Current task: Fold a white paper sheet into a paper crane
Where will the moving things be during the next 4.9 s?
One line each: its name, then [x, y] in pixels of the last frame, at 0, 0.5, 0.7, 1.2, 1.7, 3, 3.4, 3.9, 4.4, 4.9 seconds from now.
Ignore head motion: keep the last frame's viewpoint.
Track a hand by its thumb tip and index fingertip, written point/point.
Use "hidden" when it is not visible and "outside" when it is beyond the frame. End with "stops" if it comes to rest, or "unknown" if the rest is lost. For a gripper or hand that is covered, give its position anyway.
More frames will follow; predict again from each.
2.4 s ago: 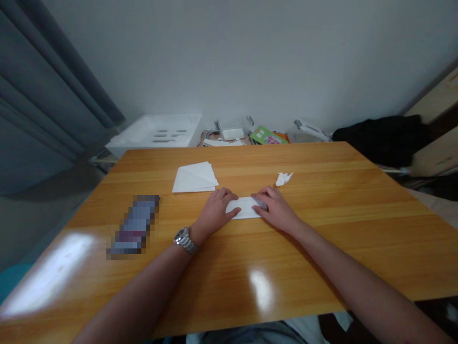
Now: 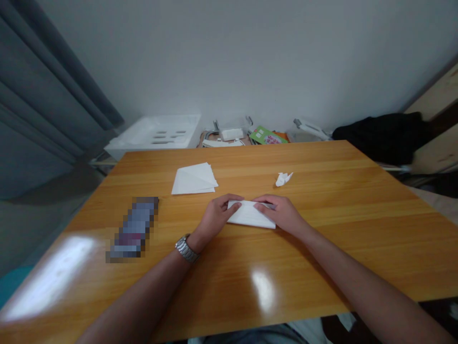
white paper folded into a rectangle: [251, 214] [252, 214] [252, 214] [250, 216] [255, 223] [255, 211] [255, 211] [253, 211] [254, 206] [254, 206]
left hand: [241, 203]/[243, 201] [241, 204]/[242, 200] [241, 203]/[240, 197] [241, 203]/[239, 205] [245, 206]/[243, 209] [238, 195]/[241, 202] [234, 194]/[241, 202] [241, 200]/[240, 207] [243, 203]/[243, 206] [246, 205]/[244, 209]
right hand: [257, 205]/[252, 204] [256, 205]/[253, 206] [256, 204]/[254, 206] [256, 208]/[254, 209] [253, 212]/[254, 219] [256, 201]/[256, 207] stops

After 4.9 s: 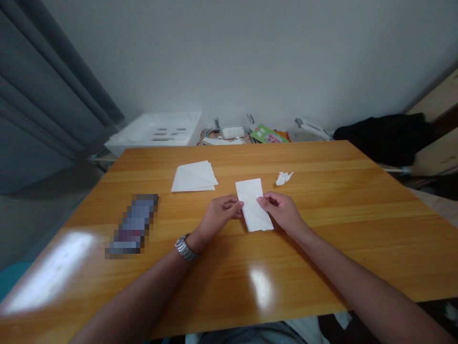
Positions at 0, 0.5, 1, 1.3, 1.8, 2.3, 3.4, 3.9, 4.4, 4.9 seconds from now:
white paper folded into a rectangle: [253, 204] [253, 204] [252, 204] [253, 205] [251, 206] [253, 203] [249, 198] [250, 196] stops

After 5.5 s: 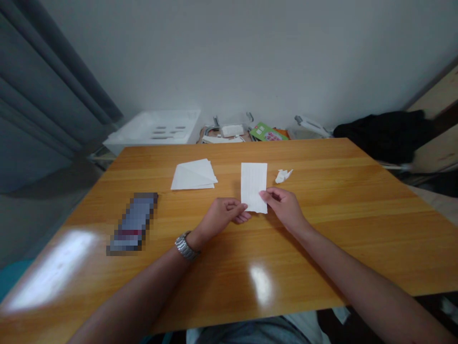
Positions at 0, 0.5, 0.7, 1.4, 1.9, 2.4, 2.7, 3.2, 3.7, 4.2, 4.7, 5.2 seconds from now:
white paper folded into a rectangle: [254, 187] [251, 202] [250, 204] [244, 201] stops
left hand: [250, 205]/[247, 214] [239, 200]/[238, 204] [245, 210]/[249, 199] [243, 207]/[246, 195] [240, 206]/[239, 189] [238, 205]/[236, 188] [233, 205]/[232, 188] [241, 209]/[241, 192] stops
right hand: [261, 193]/[262, 201] [258, 200]/[256, 203] [257, 202]/[255, 207] [248, 210]/[243, 196] [247, 206]/[243, 194] [246, 207]/[243, 190] [246, 206]/[243, 190] [246, 206]/[243, 190] [246, 206]/[245, 190] [246, 207]/[246, 189] [246, 206]/[247, 188] [256, 206]/[256, 188]

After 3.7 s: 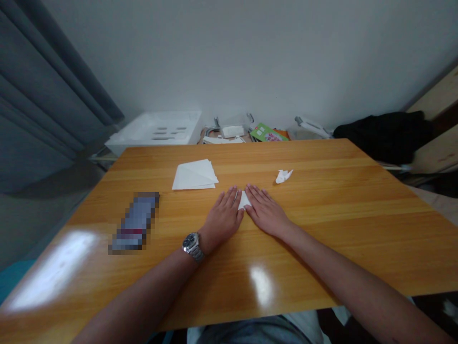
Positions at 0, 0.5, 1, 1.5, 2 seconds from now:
right hand: [246, 206]/[246, 190] [247, 207]/[247, 189] [247, 206]/[247, 188] [257, 206]/[257, 189] [261, 207]/[259, 188]

